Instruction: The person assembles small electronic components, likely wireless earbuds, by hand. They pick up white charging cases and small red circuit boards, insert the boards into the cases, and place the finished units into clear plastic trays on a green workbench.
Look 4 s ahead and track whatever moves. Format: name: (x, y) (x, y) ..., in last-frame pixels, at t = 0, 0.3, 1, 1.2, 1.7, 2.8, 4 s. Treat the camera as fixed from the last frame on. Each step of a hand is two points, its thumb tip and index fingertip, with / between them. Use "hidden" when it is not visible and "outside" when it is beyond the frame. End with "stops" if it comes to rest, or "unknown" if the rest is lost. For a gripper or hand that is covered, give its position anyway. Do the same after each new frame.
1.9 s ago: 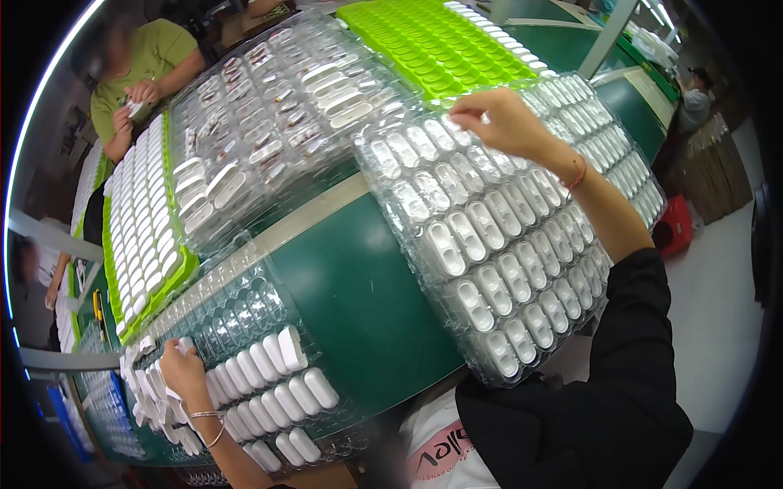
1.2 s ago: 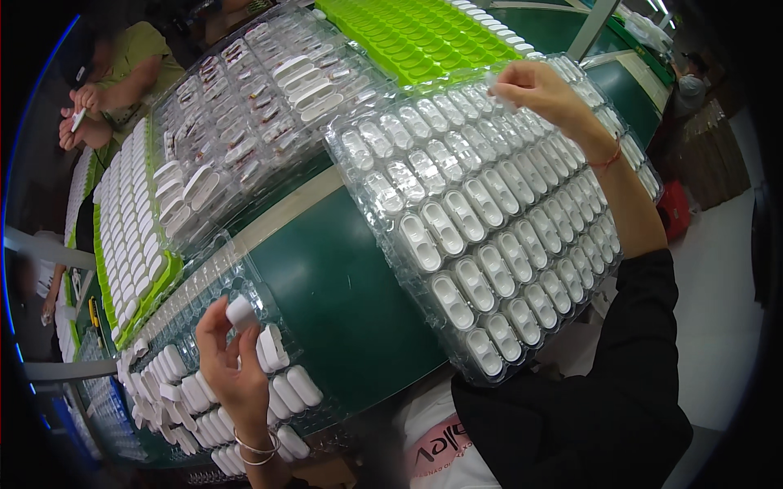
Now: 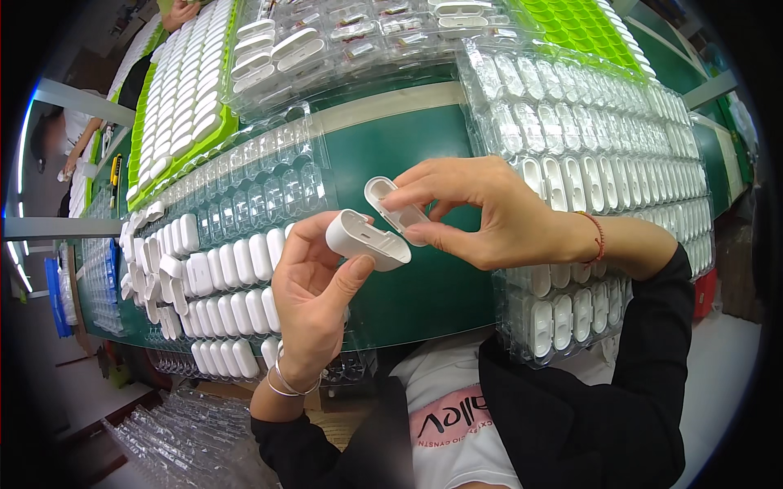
white earbud case shell: (367, 241) (367, 246) (385, 247) (386, 250) (380, 266) (385, 248) (297, 12)
white earbud case lid: (396, 209) (396, 212) (394, 206) (396, 210) (393, 196) (395, 213) outside
left hand: (368, 261)/(344, 216) (368, 266)/(342, 219) (389, 267)/(365, 225) (396, 274)/(369, 234) (386, 295)/(347, 241) (397, 269)/(371, 232) (308, 308)/(293, 295)
right hand: (416, 234)/(393, 205) (414, 239)/(391, 213) (429, 234)/(400, 217) (431, 242)/(399, 219) (420, 215)/(397, 204) (433, 235)/(401, 227) (321, 7)/(309, 3)

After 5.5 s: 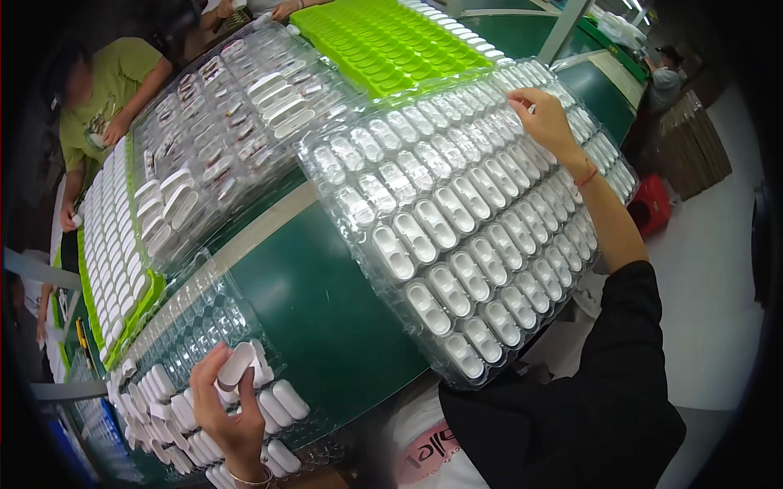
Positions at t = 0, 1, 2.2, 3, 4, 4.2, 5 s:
white earbud case shell: (236, 366) (289, 391) (303, 389) (278, 404) (145, 176) (146, 176) (131, 178)
white earbud case lid: (519, 104) (283, 305) (282, 366) (262, 382) (138, 165) (138, 169) (125, 172)
left hand: (243, 373)/(226, 351) (296, 404)/(263, 374) (313, 401)/(281, 386) (298, 411)/(269, 401) unknown
right hand: (513, 103)/(509, 96) (306, 292)/(294, 286) (329, 367)/(304, 367) (317, 403)/(291, 397) (160, 157)/(155, 156) (159, 167)/(154, 167) (249, 101)/(247, 99)

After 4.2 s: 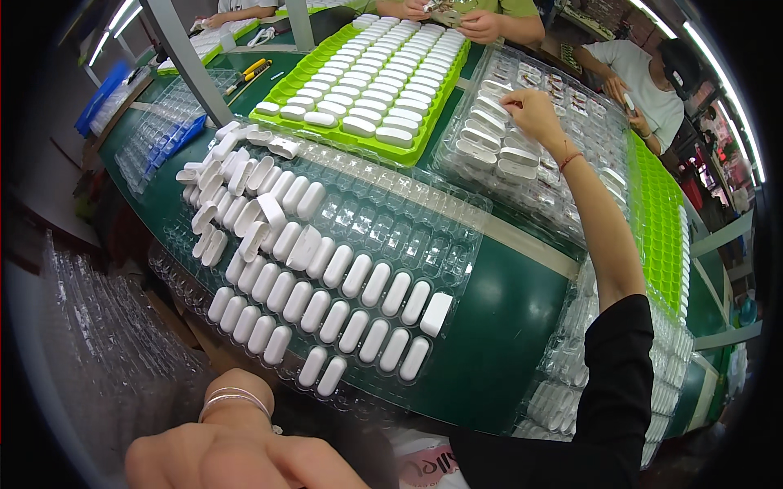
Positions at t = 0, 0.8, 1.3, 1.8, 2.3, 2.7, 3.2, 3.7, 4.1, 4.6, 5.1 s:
white insert with red circuit board and battery: hidden hidden hidden hidden (558, 87) (558, 87) (555, 87) (556, 109) (548, 295) (550, 331) (545, 348)
right hand: (507, 106)/(502, 100) (608, 181)/(605, 175) (565, 119)/(562, 111) (551, 116)/(554, 102) (548, 112)/(549, 105) (557, 107)/(556, 99) (548, 106)/(548, 98) (562, 121)/(567, 117) (535, 315)/(555, 299) (532, 351)/(532, 317) (524, 367)/(528, 339)

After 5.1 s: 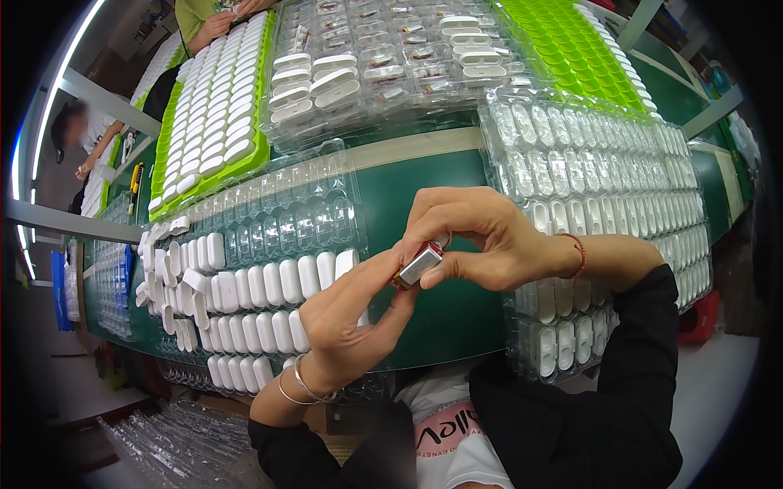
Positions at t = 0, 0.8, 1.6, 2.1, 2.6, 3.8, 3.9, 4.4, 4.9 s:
white insert with red circuit board and battery: (420, 263) (411, 246) (418, 260) (407, 259) (400, 262) (409, 272) (408, 272) (409, 259) (385, 172)
left hand: (405, 286)/(400, 247) (393, 286)/(381, 251) (400, 272)/(397, 253) (364, 261)/(368, 237) (376, 285)/(363, 252) (396, 294)/(394, 270) (396, 294)/(394, 270) (402, 289)/(381, 241) (386, 195)/(376, 162)
right hand: (426, 290)/(408, 259) (416, 272)/(397, 240) (421, 277)/(422, 256) (411, 289)/(409, 261) (413, 284)/(393, 260) (416, 285)/(399, 265) (416, 284)/(400, 264) (419, 270)/(408, 255) (422, 207)/(413, 155)

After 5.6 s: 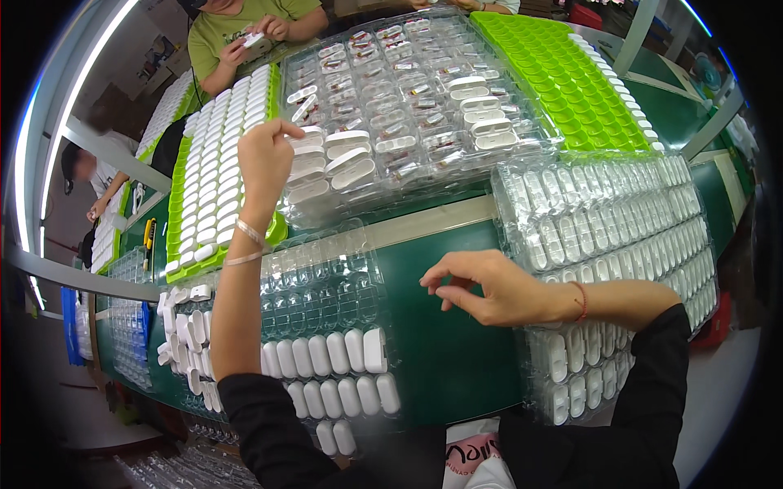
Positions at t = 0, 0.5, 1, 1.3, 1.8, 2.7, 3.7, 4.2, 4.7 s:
white insert with red circuit board and battery: (333, 66) (333, 66) (326, 64) (282, 74) (365, 356) (374, 380) (384, 271) (299, 89) (308, 100)
left hand: (277, 142)/(296, 134) (334, 404)/(344, 407) (319, 395)/(329, 392) (306, 390)/(316, 389) (338, 379)/(367, 344) (381, 403)/(376, 375) (381, 427)/(379, 415) outside (299, 428)/(302, 421)
right hand: (444, 296)/(430, 285) (339, 68)/(335, 64) (324, 70)/(328, 62) (291, 81)/(286, 75) (387, 356)/(353, 358) (401, 402)/(388, 392) (384, 303)/(381, 291) (294, 98)/(296, 88) (364, 56)/(361, 53)

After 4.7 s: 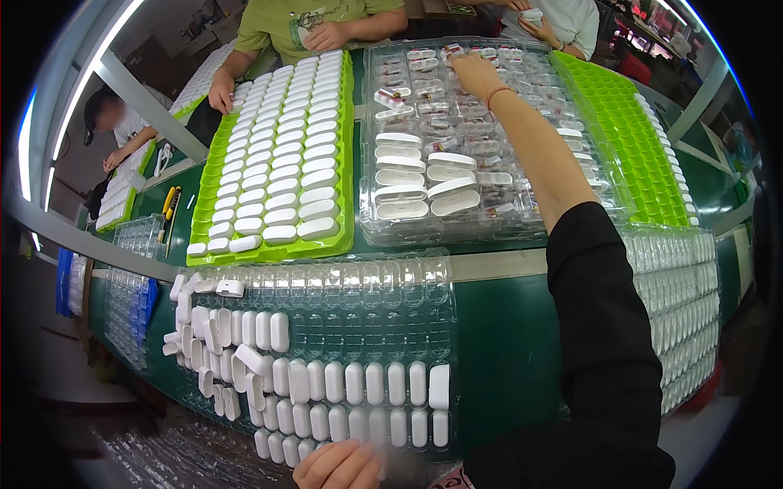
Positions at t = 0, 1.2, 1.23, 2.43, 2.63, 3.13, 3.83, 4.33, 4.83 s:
white insert with red circuit board and battery: (453, 56) (444, 411) (443, 412) (457, 449) (459, 451) (454, 442) (443, 447) (447, 447) (453, 447)
left hand: (372, 464)/(377, 458) (434, 420)/(445, 381) (438, 423)/(445, 382) (461, 456)/(444, 446) (468, 453)/(451, 447) (469, 444)/(438, 442) (460, 447)/(430, 442) (463, 447)/(433, 443) (471, 449)/(440, 443)
right hand: (459, 70)/(455, 65) (474, 400)/(444, 408) (473, 401)/(444, 406) (476, 450)/(462, 443) (478, 446)/(470, 443) (474, 437)/(480, 424) (473, 427)/(458, 440) (473, 430)/(462, 440) (478, 429)/(468, 444)

